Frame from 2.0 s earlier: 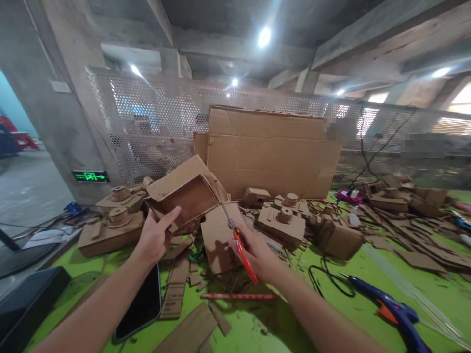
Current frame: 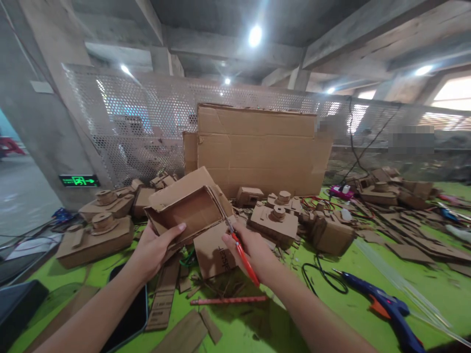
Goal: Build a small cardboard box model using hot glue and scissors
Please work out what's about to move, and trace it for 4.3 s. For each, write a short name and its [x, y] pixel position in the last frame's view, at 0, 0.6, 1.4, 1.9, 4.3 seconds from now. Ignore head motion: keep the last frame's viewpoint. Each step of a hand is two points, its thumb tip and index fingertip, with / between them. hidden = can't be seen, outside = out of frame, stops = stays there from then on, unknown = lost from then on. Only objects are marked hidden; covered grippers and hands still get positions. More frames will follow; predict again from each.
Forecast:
small open cardboard box: [187, 208] [188, 208] [198, 214] [200, 217] [205, 230]
red-handled scissors: [235, 236] [236, 237] [241, 236] [242, 234] [247, 229]
left hand: [192, 224]/[179, 206] [191, 224]/[178, 206] [199, 230]/[188, 213] [202, 229]/[184, 207] [205, 239]/[190, 219]
right hand: [225, 237]/[226, 241] [227, 236]/[227, 242] [238, 243]/[235, 243] [240, 240]/[237, 243] [237, 228]/[238, 232]

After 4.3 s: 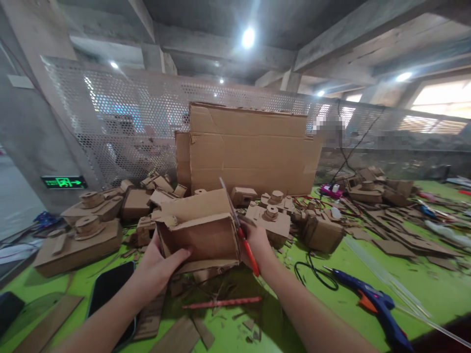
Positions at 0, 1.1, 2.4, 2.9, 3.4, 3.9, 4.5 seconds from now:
small open cardboard box: [197, 232] [202, 216] [196, 219] [212, 236] [200, 220] [204, 225] [164, 198]
red-handled scissors: [240, 230] [251, 224] [245, 227] [254, 220] [250, 224] [253, 222] [229, 243]
left hand: [197, 242]/[182, 221] [192, 235]/[192, 223] [199, 256]/[199, 242] [183, 232]/[186, 234] [200, 248]/[199, 236] [192, 241]/[189, 224] [158, 217]/[156, 218]
right hand: [229, 229]/[232, 233] [232, 217]/[234, 219] [228, 224]/[232, 228] [241, 216]/[240, 213] [233, 217]/[237, 215] [235, 217]/[240, 217] [214, 249]/[215, 233]

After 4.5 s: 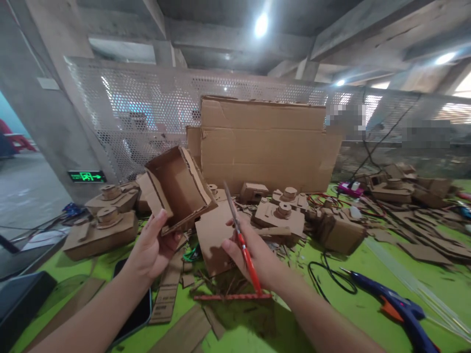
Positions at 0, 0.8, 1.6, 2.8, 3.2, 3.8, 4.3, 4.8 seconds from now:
small open cardboard box: [177, 191] [179, 194] [187, 198] [200, 206] [206, 211] [212, 217] [205, 216] [204, 215]
red-handled scissors: [241, 237] [238, 245] [240, 243] [244, 236] [247, 238] [248, 231] [248, 225] [259, 224]
left hand: [171, 209]/[169, 210] [180, 216]/[173, 214] [191, 220]/[183, 223] [207, 233]/[193, 228] [211, 237]/[197, 228] [215, 242]/[204, 230] [207, 240]/[194, 221] [197, 235]/[182, 206]
right hand: [225, 243]/[226, 227] [224, 239]/[228, 244] [230, 236]/[232, 243] [239, 238]/[233, 235] [240, 241]/[233, 231] unknown

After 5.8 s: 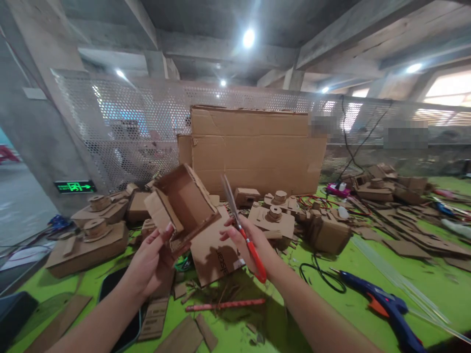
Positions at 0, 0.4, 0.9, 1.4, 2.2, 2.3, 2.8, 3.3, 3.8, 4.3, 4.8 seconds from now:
small open cardboard box: [183, 206] [176, 208] [177, 207] [177, 202] [177, 203] [179, 205] [185, 210] [192, 215] [201, 226] [196, 219] [182, 207]
red-handled scissors: [241, 229] [232, 246] [237, 241] [237, 241] [237, 241] [238, 243] [237, 243] [239, 242] [240, 242] [242, 234] [237, 243]
left hand: [175, 230]/[172, 225] [181, 237]/[177, 236] [184, 236]/[179, 229] [181, 234]/[170, 227] [180, 232]/[164, 231] [181, 233]/[167, 229] [184, 238]/[177, 230] [188, 240]/[177, 244] [193, 248]/[191, 246] [189, 241]/[182, 240] [180, 232]/[169, 227]
right hand: [226, 229]/[226, 230] [218, 242]/[218, 242] [223, 236]/[226, 244] [223, 239]/[228, 245] [226, 243]/[225, 241] stops

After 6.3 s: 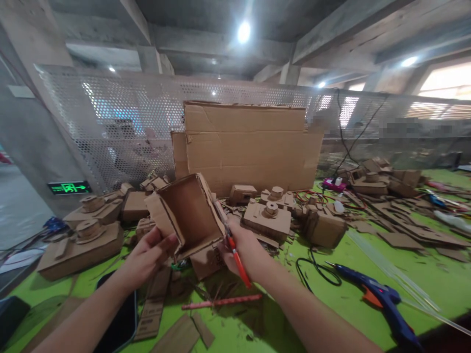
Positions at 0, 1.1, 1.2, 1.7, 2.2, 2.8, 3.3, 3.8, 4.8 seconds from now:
small open cardboard box: [187, 215] [197, 224] [196, 220] [193, 222] [166, 196] [158, 194] [168, 205] [182, 228] [148, 193]
red-handled scissors: [231, 241] [236, 242] [238, 237] [243, 232] [241, 230] [232, 242] [236, 236] [238, 239] [227, 251]
left hand: [180, 237]/[178, 232] [185, 243]/[186, 238] [184, 239]/[184, 233] [193, 243]/[194, 237] [163, 226]/[153, 224] [157, 221]/[148, 220] [172, 240]/[165, 223] [201, 265]/[198, 264] [155, 226]/[156, 219]
right hand: [224, 246]/[218, 234] [233, 252]/[224, 242] [230, 243]/[228, 240] [221, 226]/[229, 229] [220, 231]/[224, 224] [220, 242]/[219, 239] [219, 234]/[221, 239] [217, 235]/[218, 234] [208, 250]/[213, 249]

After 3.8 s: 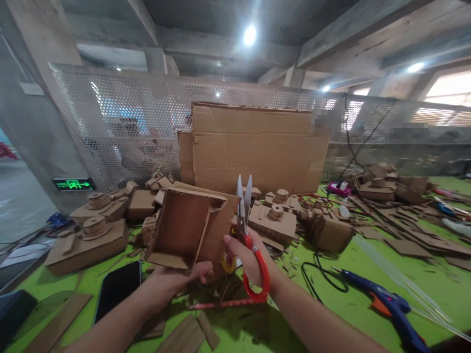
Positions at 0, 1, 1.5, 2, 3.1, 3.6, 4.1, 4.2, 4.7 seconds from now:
small open cardboard box: [188, 227] [157, 191] [168, 204] [170, 204] [178, 221] stops
red-handled scissors: [245, 240] [233, 252] [228, 259] [229, 258] [229, 259] [228, 257] [228, 256] [228, 257] [232, 258]
left hand: [208, 265]/[204, 264] [164, 224]/[164, 218] [185, 236]/[181, 216] [186, 235]/[186, 222] [194, 238]/[186, 220] [197, 240]/[188, 223] [193, 240]/[188, 231] [195, 242]/[187, 230] [195, 241]/[188, 224]
right hand: [224, 235]/[225, 235] [214, 250]/[219, 250] [212, 257]/[218, 259] [216, 251]/[222, 258] [220, 254]/[221, 259] [225, 254]/[221, 256] [225, 255]/[220, 255] [224, 252]/[220, 256] [224, 258]/[227, 263]

